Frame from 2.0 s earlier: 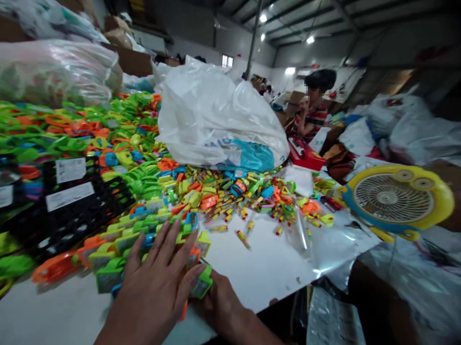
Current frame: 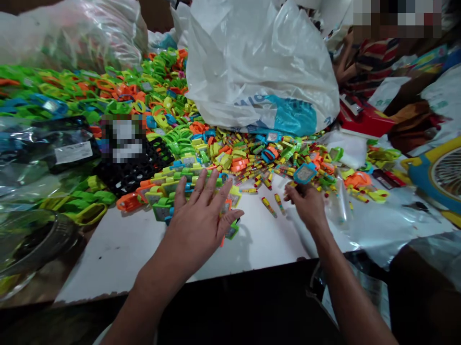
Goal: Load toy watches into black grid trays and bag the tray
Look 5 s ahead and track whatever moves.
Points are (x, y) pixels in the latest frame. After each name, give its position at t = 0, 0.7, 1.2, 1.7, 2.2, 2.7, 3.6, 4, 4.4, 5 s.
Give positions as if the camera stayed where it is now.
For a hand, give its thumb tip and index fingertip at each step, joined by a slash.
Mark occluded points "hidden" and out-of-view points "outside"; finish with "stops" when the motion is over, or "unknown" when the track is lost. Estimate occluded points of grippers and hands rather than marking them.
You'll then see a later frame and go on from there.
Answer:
blue toy watch: (305, 173) (245, 211) (235, 225) hidden hidden hidden hidden hidden hidden hidden
green toy watch: hidden hidden hidden hidden (267, 183) (242, 205) (237, 205) (233, 200) (237, 203) (235, 207)
left hand: (238, 213)/(231, 183) (233, 215)/(232, 189) (235, 216)/(231, 186) (233, 210)/(238, 184) (234, 211)/(236, 185) (234, 212)/(235, 185) (231, 211)/(235, 187) (211, 211)/(213, 184) (234, 223)/(235, 201) (231, 218)/(230, 196)
right hand: (284, 187)/(285, 190) (234, 224)/(232, 225) (235, 228)/(227, 224) (273, 170)/(272, 175) (256, 192)/(254, 195) (238, 213)/(234, 209) (239, 220)/(231, 212) (235, 217)/(226, 210) (235, 216)/(228, 207) (234, 218)/(228, 214)

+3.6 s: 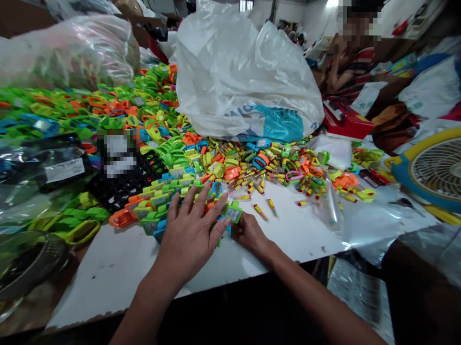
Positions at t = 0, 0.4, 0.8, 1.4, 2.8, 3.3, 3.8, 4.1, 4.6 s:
black grid tray loaded with toy watches: (187, 209) (189, 213) (190, 209) (185, 207) hidden hidden (202, 209) stops
orange toy watch: hidden (205, 243) hidden hidden hidden hidden (199, 257) hidden hidden
green toy watch: (233, 213) (228, 208) (232, 212) (231, 216) hidden hidden (227, 245) (227, 245) hidden
clear plastic bag: (357, 216) (357, 216) (357, 216) (357, 216) (357, 216) (352, 218) (362, 210) (348, 207) (332, 213)
left hand: (225, 221)/(227, 196) (204, 223)/(205, 195) (227, 232)/(226, 211) (225, 227)/(223, 206) unknown
right hand: (235, 228)/(226, 221) (230, 226)/(220, 219) (230, 225)/(223, 216) (229, 227)/(223, 223) (253, 237)/(245, 233) (335, 195)/(336, 202) (362, 171)/(351, 179) (334, 167)/(324, 179) (341, 185)/(365, 174)

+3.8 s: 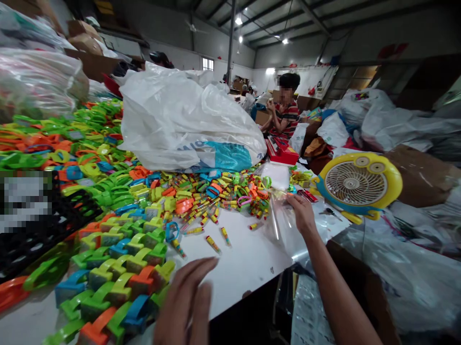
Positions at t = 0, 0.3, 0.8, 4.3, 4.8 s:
clear plastic bag: (292, 228) (278, 229) (275, 234) hidden hidden
left hand: (207, 284)/(210, 258) (272, 202)/(269, 209) (257, 209)/(255, 216) unknown
right hand: (289, 195)/(285, 202) (269, 194)/(265, 204) (285, 207)/(299, 195) unknown

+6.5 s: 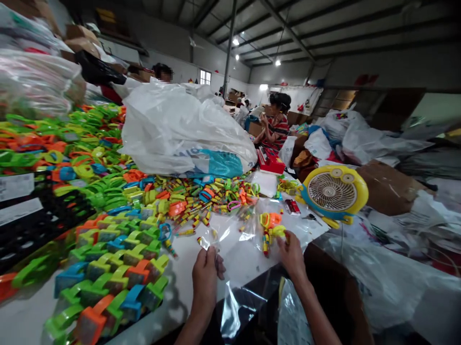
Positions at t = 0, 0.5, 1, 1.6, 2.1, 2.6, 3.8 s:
clear plastic bag: (241, 264) (234, 252) (237, 267) (241, 287) (228, 287) (242, 265) (141, 183)
left hand: (217, 245)/(219, 252) (201, 262)/(197, 263) unknown
right hand: (279, 236)/(285, 230) (268, 211)/(276, 206) (269, 213)/(269, 212) (228, 212)/(224, 206) (219, 240)/(222, 234) (253, 249)/(250, 259) (177, 164)/(174, 166)

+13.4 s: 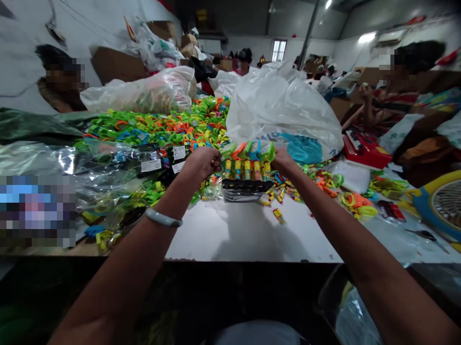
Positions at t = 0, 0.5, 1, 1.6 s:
black grid tray loaded with toy watches: (246, 172) (240, 179) (240, 179) (240, 168)
orange toy watch: (238, 150) (233, 163) hidden hidden
blue toy watch: (256, 149) (249, 163) hidden hidden
green toy watch: (268, 151) (260, 165) hidden hidden
left hand: (222, 145)/(224, 151) (221, 153)/(222, 157) (258, 203)/(260, 171) (258, 183)/(257, 155)
right hand: (263, 159)/(265, 162) (252, 162)/(256, 169) unknown

